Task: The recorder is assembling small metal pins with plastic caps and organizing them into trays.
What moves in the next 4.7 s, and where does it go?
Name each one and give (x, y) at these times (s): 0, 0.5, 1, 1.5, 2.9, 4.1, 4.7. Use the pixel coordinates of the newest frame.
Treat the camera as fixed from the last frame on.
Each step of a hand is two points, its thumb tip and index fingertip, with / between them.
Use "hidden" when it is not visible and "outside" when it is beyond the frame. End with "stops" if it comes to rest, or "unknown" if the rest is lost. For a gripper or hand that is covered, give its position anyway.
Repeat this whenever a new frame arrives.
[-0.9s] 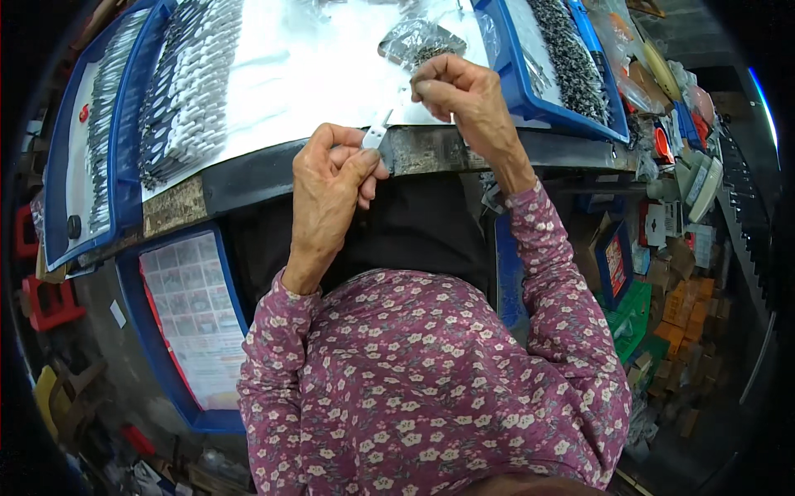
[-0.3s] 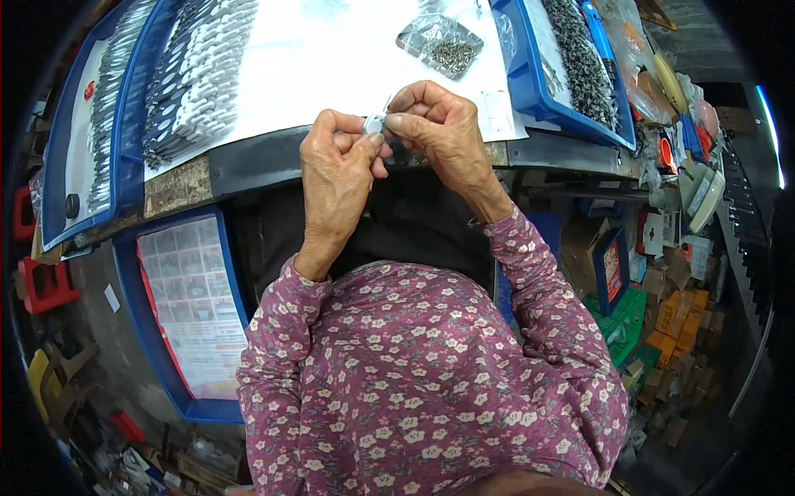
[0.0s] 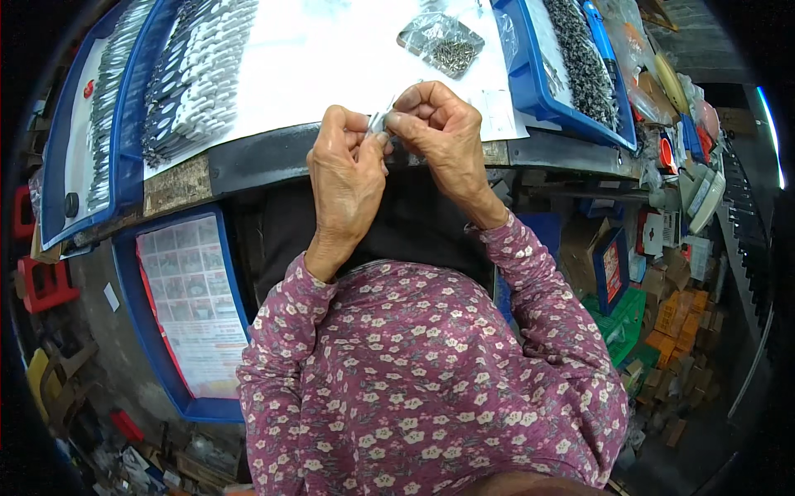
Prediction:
metal pin assembly with white plastic head: (375, 126) (395, 127) (394, 133) (391, 134) (387, 137) (394, 139) (395, 143)
left hand: (378, 133)/(371, 133) (396, 140)/(388, 141) (393, 144)/(384, 145) (389, 145)/(378, 144) (393, 147)/(382, 145) (396, 152)/(384, 151) (400, 150)/(388, 158)
right hand: (391, 117)/(397, 109) (403, 127)/(402, 96) (466, 59)/(465, 54) (454, 58)/(456, 55) (410, 126)/(412, 125) (413, 128)/(415, 137) (406, 132)/(394, 137)

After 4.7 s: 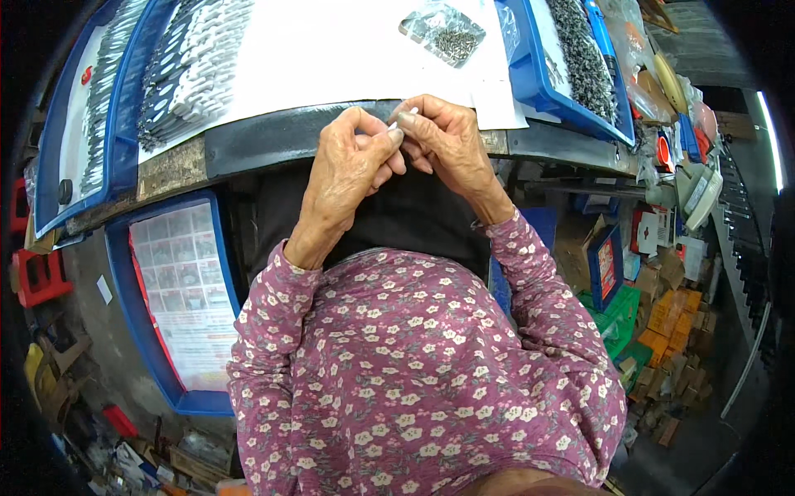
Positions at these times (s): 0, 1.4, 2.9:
metal pin assembly with white plastic head: (394, 128) (348, 106) (185, 74)
left hand: (399, 134)/(387, 142) (347, 105)/(341, 104) (96, 120)/(98, 112)
right hand: (406, 117)/(393, 122) (368, 103)/(348, 87) (204, 65)/(197, 56)

